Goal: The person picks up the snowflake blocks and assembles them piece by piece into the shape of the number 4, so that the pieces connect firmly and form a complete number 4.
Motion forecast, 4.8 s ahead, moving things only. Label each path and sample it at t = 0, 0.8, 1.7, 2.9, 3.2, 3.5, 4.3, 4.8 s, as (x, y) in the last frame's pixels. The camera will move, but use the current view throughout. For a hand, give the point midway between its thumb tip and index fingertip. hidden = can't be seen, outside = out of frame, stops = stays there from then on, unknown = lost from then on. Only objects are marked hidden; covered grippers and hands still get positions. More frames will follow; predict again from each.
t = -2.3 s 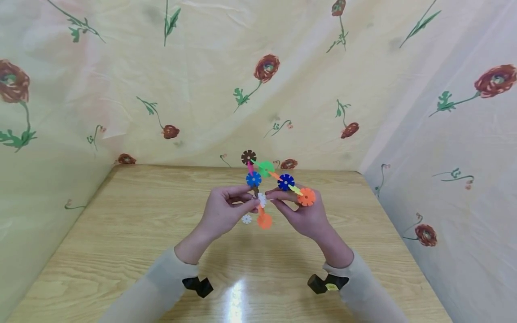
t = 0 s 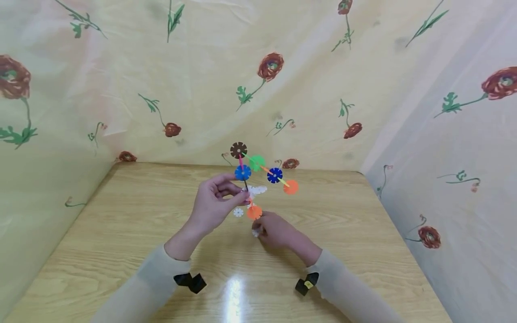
multicolored snowflake block assembly: (256, 179) (257, 180) (259, 180) (261, 183) (262, 185) (263, 189) (259, 218) (257, 217)
white snowflake block: (256, 232) (269, 228) (280, 192) (275, 192) (275, 193) (274, 192) (267, 203) (267, 203)
left hand: (254, 187) (254, 189) (258, 189) (259, 193) (260, 194) (269, 198) (271, 220) (267, 215)
right hand: (265, 232) (275, 230) (288, 192) (285, 189) (286, 192) (285, 186) (277, 195) (277, 192)

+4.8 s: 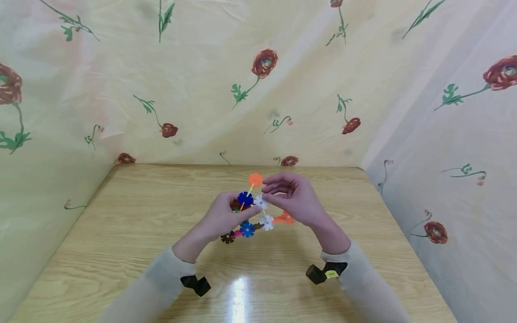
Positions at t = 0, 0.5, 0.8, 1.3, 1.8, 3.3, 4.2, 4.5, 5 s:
multicolored snowflake block assembly: (252, 216) (243, 208) (241, 208) (241, 207) (242, 206) (235, 193) (236, 203) (237, 203) (229, 196)
white snowflake block: (260, 202) (250, 194) (248, 194) (248, 193) (248, 191) (237, 177) (232, 188) (234, 190) (223, 181)
white snowflake block: hidden hidden hidden hidden hidden (261, 200) (257, 202) (256, 201) (251, 193)
left hand: (262, 214) (253, 204) (251, 204) (251, 202) (251, 201) (244, 187) (255, 195) (258, 198) (248, 189)
right hand: (272, 191) (270, 193) (262, 208) (260, 214) (265, 214) (270, 203) (269, 206) (268, 207) (259, 201)

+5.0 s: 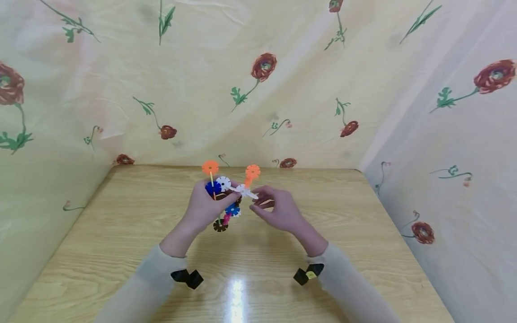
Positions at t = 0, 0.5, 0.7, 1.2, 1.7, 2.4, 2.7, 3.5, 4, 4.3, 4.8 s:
white snowflake block: hidden hidden hidden (247, 227) (254, 232) (261, 213) (262, 206) stops
right hand: (259, 203) (244, 224) (248, 225) (253, 226) (258, 234) (263, 217) (264, 208) (271, 199) stops

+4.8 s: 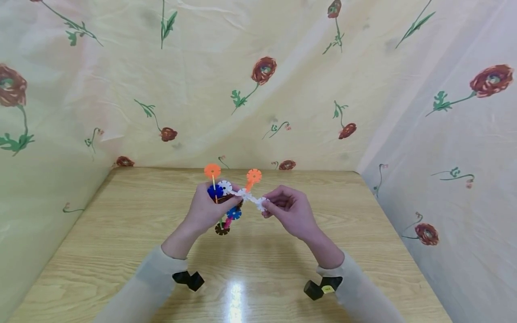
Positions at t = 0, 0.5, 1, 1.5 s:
multicolored snowflake block assembly: (231, 202) (233, 202) (236, 200) (245, 197)
white snowflake block: (225, 188) (227, 189) (231, 185) (247, 183)
white snowflake block: (253, 199) (252, 199) (258, 200) (262, 208)
white snowflake block: (262, 205) (261, 203) (266, 206) (267, 216)

